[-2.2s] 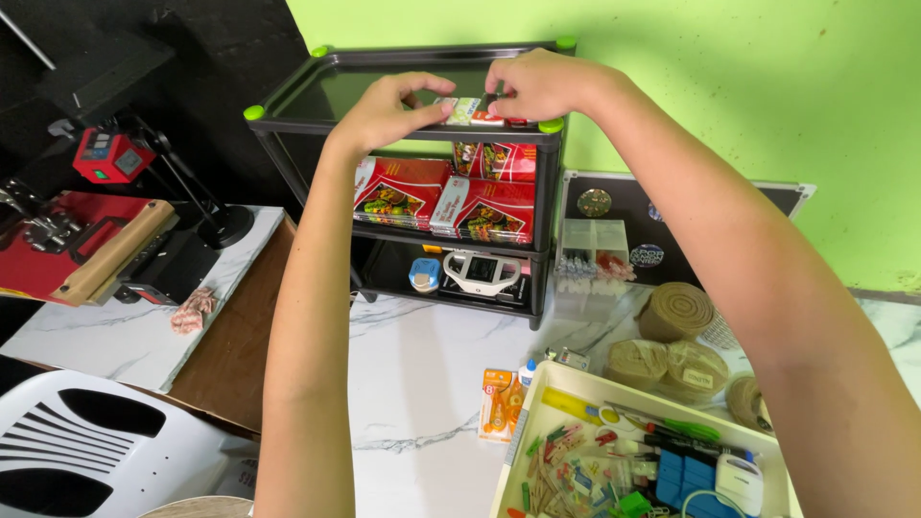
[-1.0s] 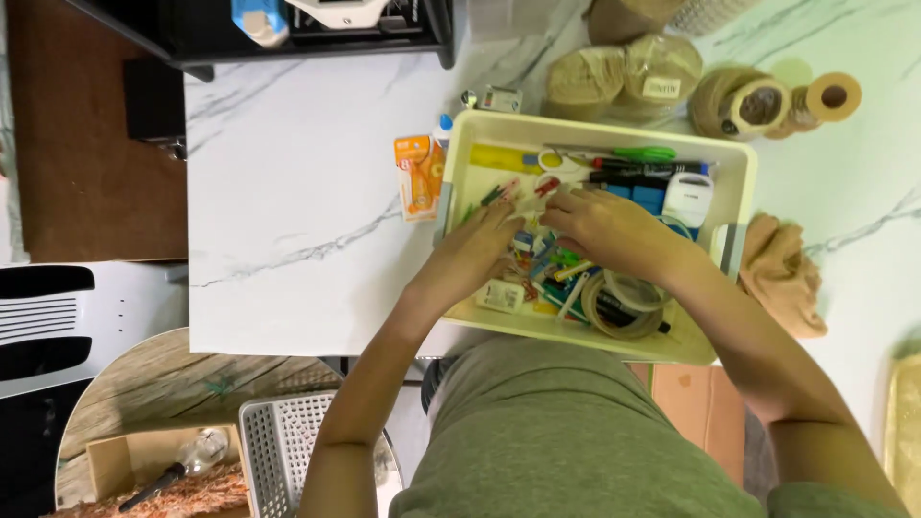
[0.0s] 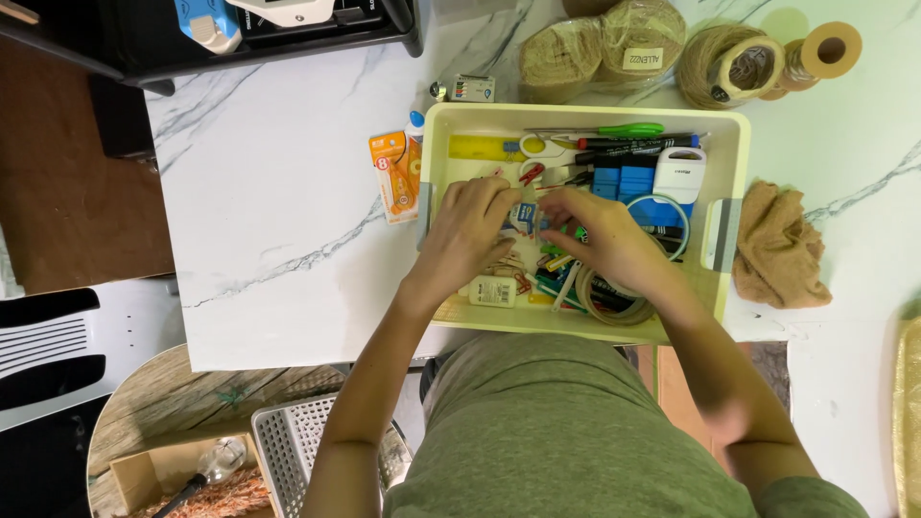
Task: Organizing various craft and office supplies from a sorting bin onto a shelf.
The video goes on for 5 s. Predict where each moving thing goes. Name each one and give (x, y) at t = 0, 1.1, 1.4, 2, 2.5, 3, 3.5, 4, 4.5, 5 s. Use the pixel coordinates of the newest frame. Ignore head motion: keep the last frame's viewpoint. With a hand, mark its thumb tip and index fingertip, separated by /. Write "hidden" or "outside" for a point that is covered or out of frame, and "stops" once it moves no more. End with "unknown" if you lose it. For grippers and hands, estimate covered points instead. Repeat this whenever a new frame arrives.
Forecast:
clear box of colorful push pins: (521, 219) (527, 196) (526, 195) (532, 200) (525, 217) (506, 199) (379, 45) hidden outside hidden
left hand: (509, 247)/(520, 196) (522, 224)/(520, 172) (523, 225)/(518, 167) (526, 230)/(521, 171) (518, 251)/(516, 190) (514, 225)/(499, 176) (378, 66)/(336, 9) unknown
right hand: (544, 239)/(542, 205) (551, 211)/(564, 188) (547, 223)/(549, 179) (558, 222)/(563, 201) (583, 211)/(584, 189) (524, 218)/(518, 155) (437, 88)/outside unknown

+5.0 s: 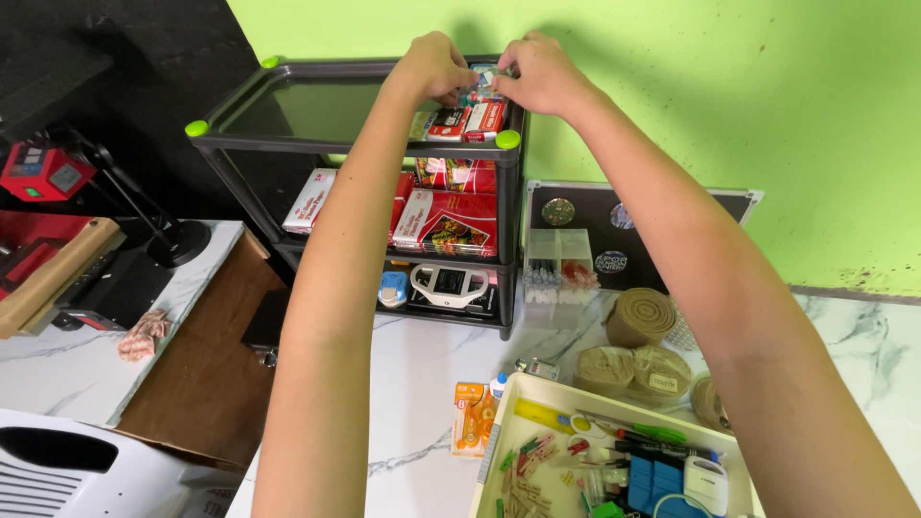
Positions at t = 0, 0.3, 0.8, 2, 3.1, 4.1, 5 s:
small clear box with blue label: (543, 370) (543, 370) hidden (532, 370) (445, 79) hidden hidden
left hand: (474, 79)/(462, 82) (471, 63)/(458, 50) (474, 419)/(477, 397) (506, 386)/(506, 357) (439, 63)/(415, 59) (459, 145)/(449, 129) (497, 411)/(502, 388)
right hand: (494, 84)/(504, 70) (496, 82)/(505, 64) (515, 425)/(506, 405) (538, 361)/(526, 335) unknown

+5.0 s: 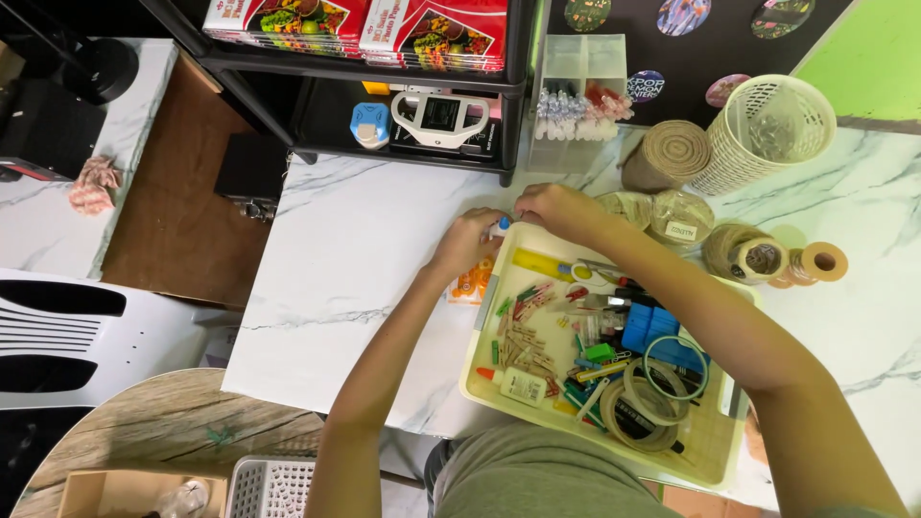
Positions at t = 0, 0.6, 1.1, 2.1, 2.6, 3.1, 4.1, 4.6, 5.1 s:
glue bottle with blue cap: (497, 232) (500, 222) (502, 220) (506, 205) (453, 127) outside outside outside hidden
glue bottle with orange cap: (518, 384) (518, 384) (509, 371) (553, 266) (514, 124) outside outside outside hidden
left hand: (499, 242)/(504, 220) (500, 236)/(508, 208) (502, 232)/(510, 200) (502, 206)/(503, 190) (426, 90)/(429, 60) outside outside outside outside
right hand: (524, 221)/(521, 215) (533, 227)/(522, 201) (519, 390)/(508, 373) (564, 262)/(556, 245) (557, 69)/(533, 40) outside outside outside outside

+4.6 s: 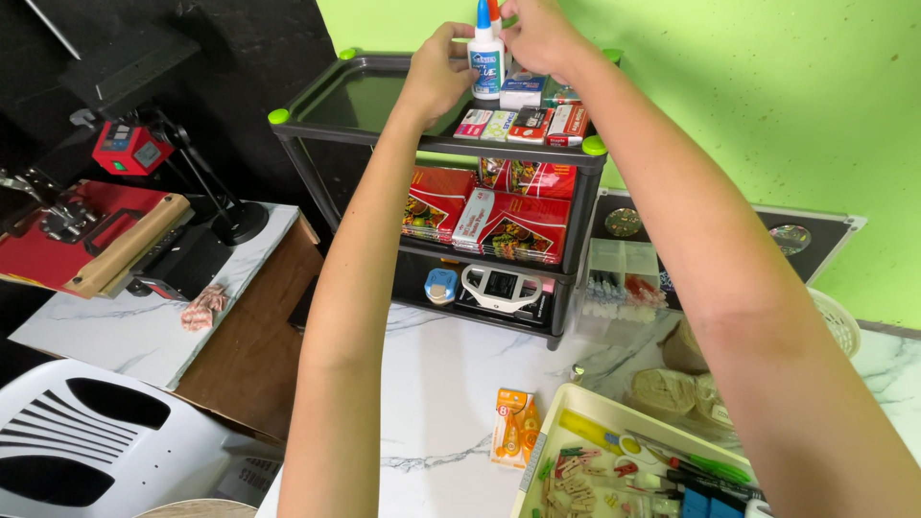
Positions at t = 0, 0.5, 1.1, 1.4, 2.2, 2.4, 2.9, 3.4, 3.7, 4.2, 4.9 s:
green and white tape roll: outside outside outside outside outside outside outside outside outside (645, 515) (586, 466)
stack of beige masking tape rolls: outside outside outside outside outside outside outside outside outside outside (557, 468)
left hand: (476, 75)/(474, 34) (503, 138)/(508, 121) outside/(605, 500) outside outside outside outside outside outside (632, 501)/(666, 482) (556, 457)/(583, 423)
right hand: (500, 32)/(496, 19) (595, 150)/(595, 148) outside outside outside outside outside outside outside outside/(637, 517) (563, 499)/(567, 494)

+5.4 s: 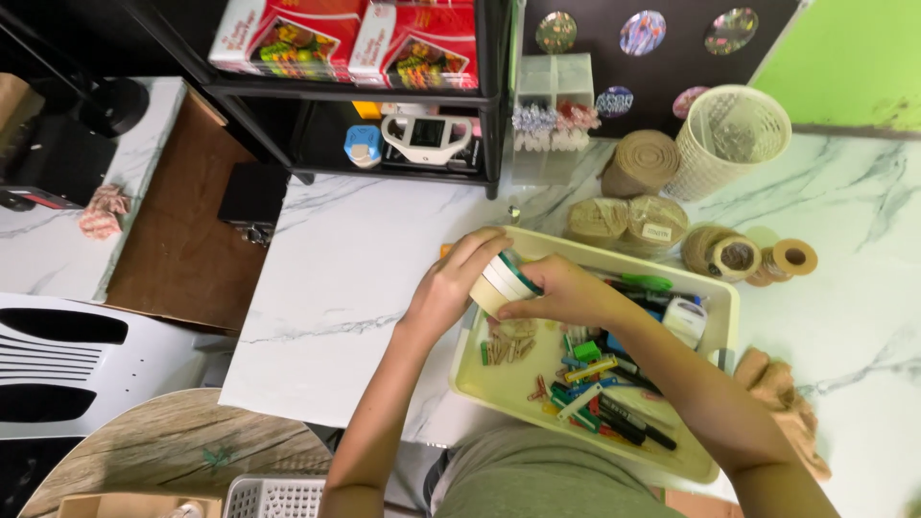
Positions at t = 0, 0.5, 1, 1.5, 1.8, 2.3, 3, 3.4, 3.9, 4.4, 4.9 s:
green and white tape roll: (515, 273) (433, 164) (364, 99) outside outside outside outside outside outside outside hidden
stack of beige masking tape rolls: (494, 289) (433, 199) (374, 136) outside outside outside outside outside outside outside hidden
left hand: (481, 273)/(503, 241) (455, 239)/(417, 121) (399, 158)/(347, 88) outside outside outside outside outside outside outside (594, 134)/(607, 59)
right hand: (505, 317)/(500, 312) (479, 229)/(483, 190) (431, 144)/(416, 109) outside outside outside outside outside outside outside (616, 168)/(599, 102)

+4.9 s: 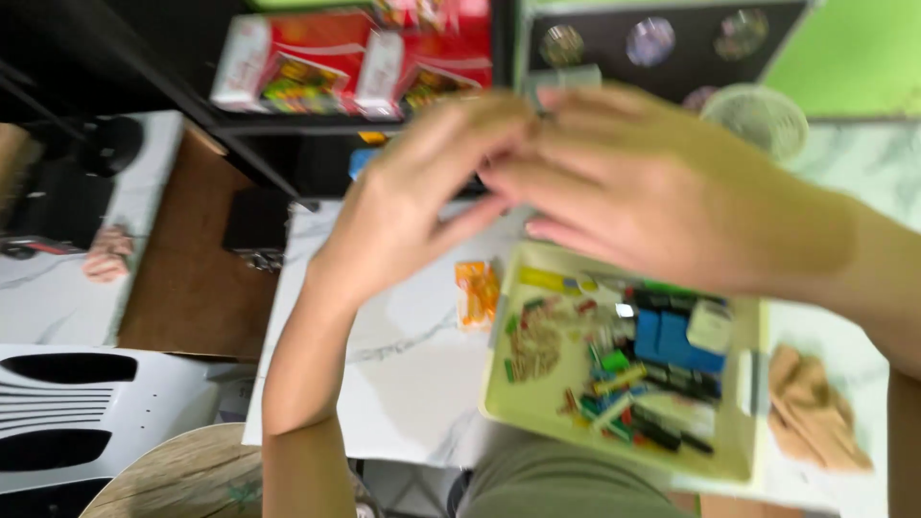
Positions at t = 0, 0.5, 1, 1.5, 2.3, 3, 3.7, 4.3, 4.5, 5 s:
orange correction tape pack: (476, 294) (476, 294) (476, 294) (476, 294) (476, 294) (476, 294) (476, 294) (454, 301) (454, 307) (438, 310)
bunch of small wooden clothespins: (534, 341) (534, 341) (534, 341) (536, 354) (550, 385) (548, 383) (544, 380) (523, 384) stops
left hand: (507, 194)/(501, 123) (598, 359)/(616, 331) (586, 347)/(619, 325) (528, 325)/(548, 310) (553, 371)/(550, 356) (556, 369)/(554, 351) (558, 334)/(556, 327) (469, 326)/(440, 296) (461, 326)/(431, 299) (445, 325)/(422, 316)
right hand: (527, 234)/(495, 171) (685, 355)/(684, 331) (645, 424)/(645, 404) (644, 415)/(642, 398) (612, 348)/(609, 320) (648, 329)/(651, 327) (622, 349)/(619, 323) (472, 322)/(471, 311) (468, 296)/(466, 284) (457, 321)/(455, 280)

